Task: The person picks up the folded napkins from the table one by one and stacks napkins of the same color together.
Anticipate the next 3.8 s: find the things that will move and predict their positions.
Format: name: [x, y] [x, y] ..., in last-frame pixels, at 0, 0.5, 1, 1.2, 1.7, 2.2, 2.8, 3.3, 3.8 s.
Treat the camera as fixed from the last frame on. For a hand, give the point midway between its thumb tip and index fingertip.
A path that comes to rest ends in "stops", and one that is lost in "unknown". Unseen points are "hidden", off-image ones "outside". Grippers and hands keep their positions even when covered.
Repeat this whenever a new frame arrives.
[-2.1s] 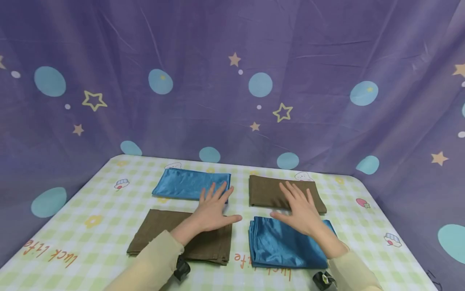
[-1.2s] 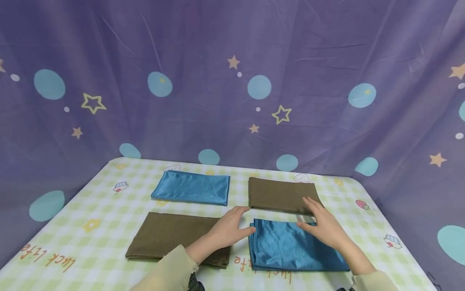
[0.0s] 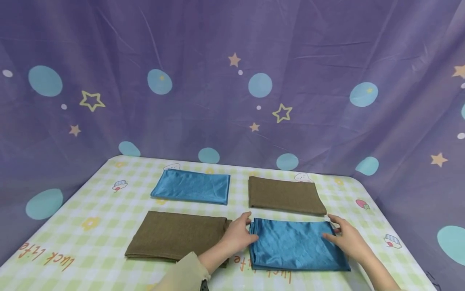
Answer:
folded blue satin napkin: [295, 245] [296, 245] [297, 246] [296, 246] [296, 246] [295, 245] [290, 242] [287, 235] [281, 228]
left hand: [249, 224] [251, 228] [252, 231] [252, 232] [251, 232] [252, 229] [249, 223] [247, 215] [243, 207]
right hand: [319, 224] [322, 226] [322, 229] [322, 230] [320, 228] [320, 226] [316, 222] [313, 215] [309, 208]

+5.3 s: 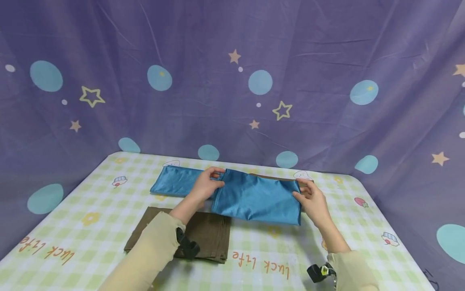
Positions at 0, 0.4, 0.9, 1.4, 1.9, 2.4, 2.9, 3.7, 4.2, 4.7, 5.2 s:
folded blue satin napkin: [258, 198] [250, 195] [239, 192] [229, 189] [218, 185] [211, 181] [204, 176] [197, 174] [194, 175] stops
left hand: [220, 177] [212, 174] [201, 172] [190, 169] [180, 166] [176, 161] [170, 158] [163, 154] [160, 153] [159, 156] [161, 160]
right hand: [289, 185] [283, 184] [273, 183] [262, 181] [251, 177] [246, 173] [238, 169] [228, 167] [224, 169] stops

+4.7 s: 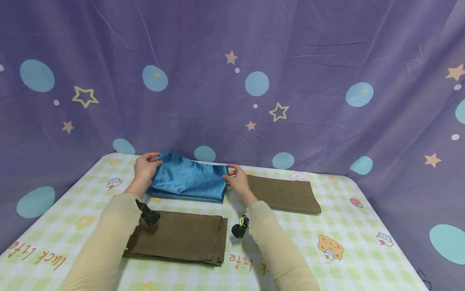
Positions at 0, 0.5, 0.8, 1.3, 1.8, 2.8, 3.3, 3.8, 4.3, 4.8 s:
left hand: [154, 157] [156, 161] [153, 167] [153, 167] [149, 175] [146, 179] [142, 183] [141, 192] [142, 201] [142, 211]
right hand: [219, 171] [220, 173] [220, 175] [220, 175] [220, 178] [221, 183] [222, 187] [220, 194] [217, 207] [217, 214]

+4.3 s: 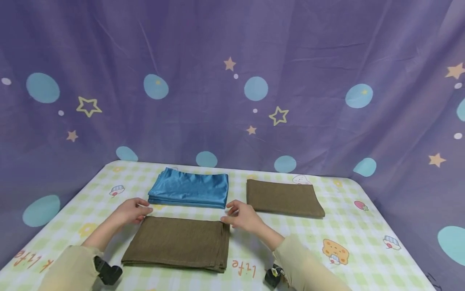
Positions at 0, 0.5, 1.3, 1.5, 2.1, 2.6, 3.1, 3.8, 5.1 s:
folded brown cloth napkin: [179, 242] [179, 242] [179, 242] [178, 242] [180, 241] [184, 237] [190, 232] [205, 219] [232, 209]
left hand: [145, 207] [144, 216] [141, 220] [142, 218] [143, 215] [149, 212] [154, 211] [162, 206] [189, 198]
right hand: [218, 212] [219, 218] [215, 225] [215, 225] [214, 225] [218, 219] [225, 211] [238, 200] [262, 185]

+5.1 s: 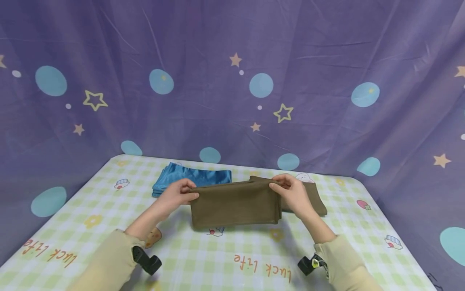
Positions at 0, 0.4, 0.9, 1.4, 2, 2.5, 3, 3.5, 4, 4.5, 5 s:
folded brown cloth napkin: [235, 205] [245, 203] [258, 201] [268, 199] [280, 192] [286, 188] [288, 186] [288, 188] stops
left hand: [193, 193] [204, 188] [216, 183] [227, 180] [237, 174] [244, 168] [248, 166] [248, 169] [249, 175] [249, 179] [248, 182]
right hand: [265, 182] [274, 179] [286, 176] [296, 176] [307, 171] [313, 167] [316, 166] [314, 169] [314, 172] [313, 175] [310, 180]

